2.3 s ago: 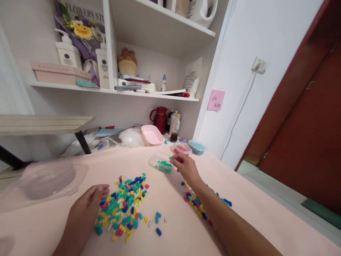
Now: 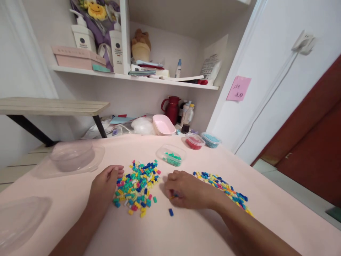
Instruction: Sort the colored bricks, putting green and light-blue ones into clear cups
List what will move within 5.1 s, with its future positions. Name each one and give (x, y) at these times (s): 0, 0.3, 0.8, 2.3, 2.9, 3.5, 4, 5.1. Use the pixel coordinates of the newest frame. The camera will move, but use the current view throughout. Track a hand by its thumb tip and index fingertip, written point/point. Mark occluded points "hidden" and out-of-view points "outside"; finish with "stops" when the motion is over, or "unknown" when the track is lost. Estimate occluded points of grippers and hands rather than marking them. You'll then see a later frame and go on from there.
green brick: (155, 200) (155, 200) (163, 185) hidden hidden hidden hidden hidden
green brick: hidden hidden hidden (159, 198) (159, 198) (163, 191) hidden hidden
right hand: (173, 200)/(171, 201) (159, 199)/(154, 196) (169, 185)/(166, 185) (165, 198)/(155, 194) (165, 199)/(155, 195) (167, 192)/(161, 189) (182, 153)/(177, 150) (171, 199)/(162, 199)

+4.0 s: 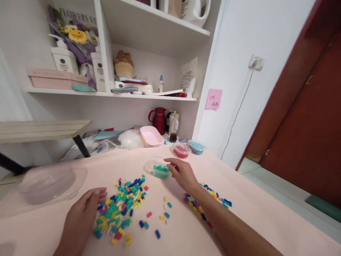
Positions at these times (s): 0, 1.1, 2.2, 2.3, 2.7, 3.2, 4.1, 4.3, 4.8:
green brick: hidden (135, 230) (137, 234) (136, 232) (169, 164) hidden hidden hidden hidden
right hand: (168, 166)/(164, 163) (158, 219)/(149, 220) (136, 239)/(131, 236) (139, 231)/(134, 235) (170, 166)/(167, 164) (160, 190)/(147, 186) (147, 212)/(134, 209) (152, 203)/(139, 207) (155, 196)/(146, 197)

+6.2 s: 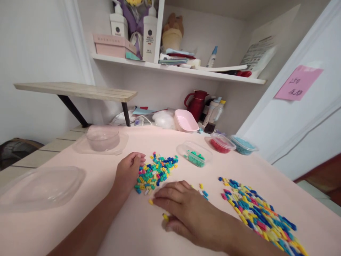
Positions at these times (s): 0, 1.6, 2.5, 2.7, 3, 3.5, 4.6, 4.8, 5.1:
pile of mostly yellow and blue bricks: (257, 212) (257, 212) (250, 207) (252, 208) (244, 201) (242, 197) (269, 204) stops
right hand: (164, 229)/(153, 206) (162, 219)/(166, 212) outside/(291, 207) outside/(269, 197) (272, 241)/(251, 187) (263, 212)/(245, 180) (271, 175)/(250, 163) (216, 172)/(198, 163) (165, 164)/(164, 152)

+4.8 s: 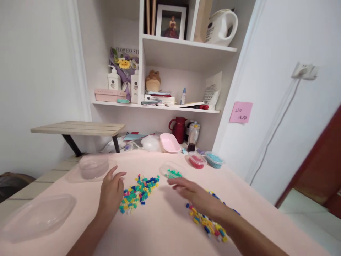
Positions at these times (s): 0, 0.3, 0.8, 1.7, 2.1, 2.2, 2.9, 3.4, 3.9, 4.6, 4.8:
pile of mixed bricks with many green ones: (139, 193) (137, 193) (143, 199) (146, 197) (147, 198) (146, 196) (146, 198) (140, 199) stops
left hand: (118, 178)/(124, 175) (118, 180)/(122, 177) (134, 193)/(137, 182) (144, 201)/(151, 190) (145, 201)/(151, 195) (147, 205)/(155, 201) (147, 202)/(153, 200) (138, 187)/(142, 185) (125, 180)/(129, 180) (122, 180)/(125, 181) (123, 180)/(125, 181)
right hand: (178, 186)/(170, 181) (147, 185)/(148, 174) (152, 190)/(146, 186) (161, 189)/(155, 186) (164, 195)/(156, 190) (163, 195)/(154, 194) (171, 199)/(165, 199) (170, 198)/(161, 203) (165, 198)/(156, 200) (165, 196)/(154, 183) (163, 191)/(157, 190)

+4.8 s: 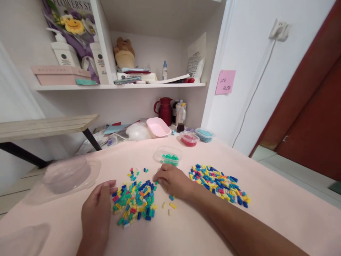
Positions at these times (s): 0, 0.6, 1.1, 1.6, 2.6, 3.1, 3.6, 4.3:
green brick: (156, 183) (161, 186) (161, 190) (160, 194) (160, 193) (178, 147) hidden hidden
left hand: (108, 184)/(113, 183) (108, 186)/(113, 184) (110, 187)/(115, 185) (110, 187)/(116, 185) (110, 187)/(116, 185) (110, 185)/(116, 184) (110, 186)/(115, 185) (115, 185)/(122, 185)
right hand: (161, 181)/(154, 182) (174, 188)/(174, 189) (165, 190)/(160, 191) (164, 196)/(159, 191) (165, 194)/(160, 195) (178, 149)/(177, 146) (167, 180)/(162, 183) (177, 201)/(176, 206)

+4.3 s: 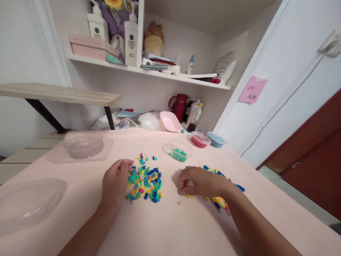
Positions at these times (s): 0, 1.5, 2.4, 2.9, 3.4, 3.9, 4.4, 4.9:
green brick: hidden (165, 178) (169, 179) (188, 144) hidden hidden hidden hidden
right hand: (182, 191)/(181, 194) (172, 183)/(163, 177) (172, 182)/(170, 180) (192, 144)/(188, 139) (175, 178)/(169, 175) (175, 173)/(170, 174) (188, 151)/(183, 145) (168, 185)/(160, 186)

